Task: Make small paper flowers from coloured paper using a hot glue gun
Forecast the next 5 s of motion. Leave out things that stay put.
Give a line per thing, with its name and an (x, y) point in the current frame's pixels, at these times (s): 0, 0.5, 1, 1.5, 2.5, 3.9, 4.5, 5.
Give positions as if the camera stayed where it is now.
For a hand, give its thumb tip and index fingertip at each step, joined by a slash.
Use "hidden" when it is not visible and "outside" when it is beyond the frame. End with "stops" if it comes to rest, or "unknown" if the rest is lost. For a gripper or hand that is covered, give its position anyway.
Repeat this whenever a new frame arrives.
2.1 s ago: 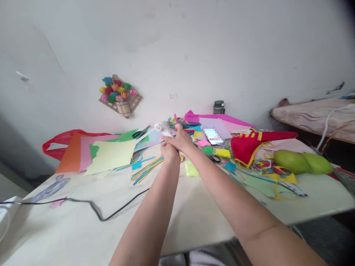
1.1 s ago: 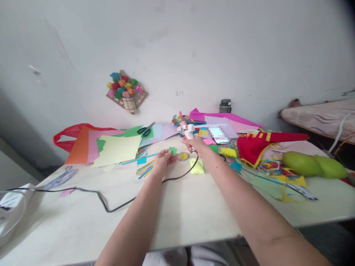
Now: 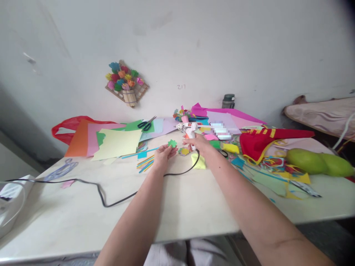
white hot glue gun: (189, 129) (190, 133) (189, 136) stops
right hand: (183, 140)/(185, 138) (184, 140)/(187, 142) (184, 141)/(187, 146) stops

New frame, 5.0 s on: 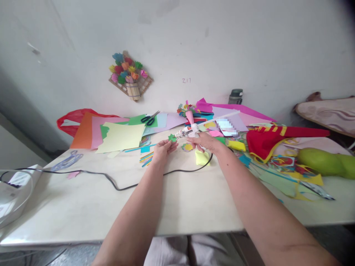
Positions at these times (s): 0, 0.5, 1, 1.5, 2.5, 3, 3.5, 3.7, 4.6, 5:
white hot glue gun: (191, 132) (191, 132) (191, 132) (191, 132) (191, 132) (194, 128) (182, 127) (176, 132) (169, 137) (169, 137)
small green paper flower: (172, 138) (172, 138) (172, 138) (172, 139) (172, 138) (170, 137) (139, 123) (143, 116) (178, 136) (180, 138)
left hand: (172, 142)/(171, 141) (173, 141)/(171, 141) (172, 141)/(171, 141) (172, 141)/(172, 142) (172, 141)/(172, 142) (170, 140)/(169, 140) (143, 126)/(140, 128) (146, 120)/(142, 122) (178, 139)/(177, 140) (179, 141)/(177, 142)
right hand: (187, 139)/(192, 143) (187, 139)/(193, 143) (187, 139)/(193, 144) (186, 139)/(193, 144) (186, 140)/(193, 145) (188, 134)/(193, 139) (185, 133)/(184, 130) (178, 138)/(180, 131) (196, 142)/(195, 143) (196, 143)/(195, 144)

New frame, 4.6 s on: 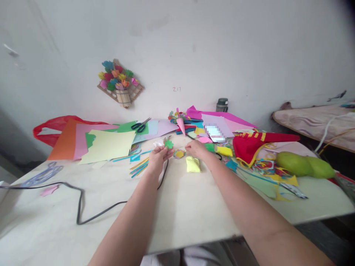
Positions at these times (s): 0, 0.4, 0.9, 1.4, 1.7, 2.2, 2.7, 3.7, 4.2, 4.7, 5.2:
right hand: (187, 149)/(185, 150) (187, 150)/(185, 151) (184, 144)/(184, 143) (176, 146)/(175, 146) (175, 147)/(173, 146) (175, 148)/(172, 146) (176, 145)/(173, 146) (175, 146)/(172, 146) (176, 146)/(172, 145) (176, 145)/(173, 140) (175, 147)/(174, 144)

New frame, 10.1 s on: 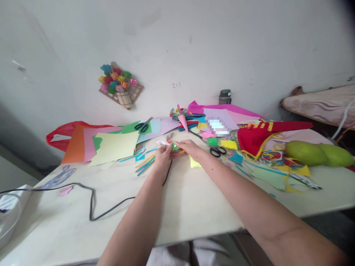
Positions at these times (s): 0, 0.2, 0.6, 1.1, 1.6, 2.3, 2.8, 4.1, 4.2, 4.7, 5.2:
left hand: (174, 143)/(173, 149) (173, 143)/(172, 148) (174, 144)/(174, 149) (174, 144)/(172, 149) (175, 145)/(173, 149) (179, 149)/(178, 151) (179, 150)/(178, 152) (176, 146)/(173, 150) (175, 146)/(172, 149) (174, 145)/(173, 149) (168, 142)/(174, 148)

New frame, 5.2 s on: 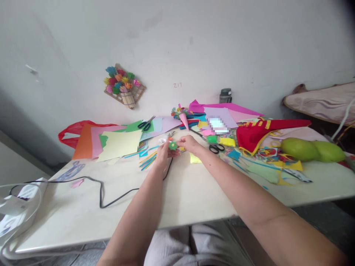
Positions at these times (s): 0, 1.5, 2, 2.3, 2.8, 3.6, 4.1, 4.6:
left hand: (170, 140)/(175, 145) (174, 142)/(173, 147) (173, 141)/(172, 147) (173, 141)/(173, 146) (174, 141)/(172, 147) (174, 141)/(172, 146) (176, 143)/(174, 147) (177, 143)/(174, 147)

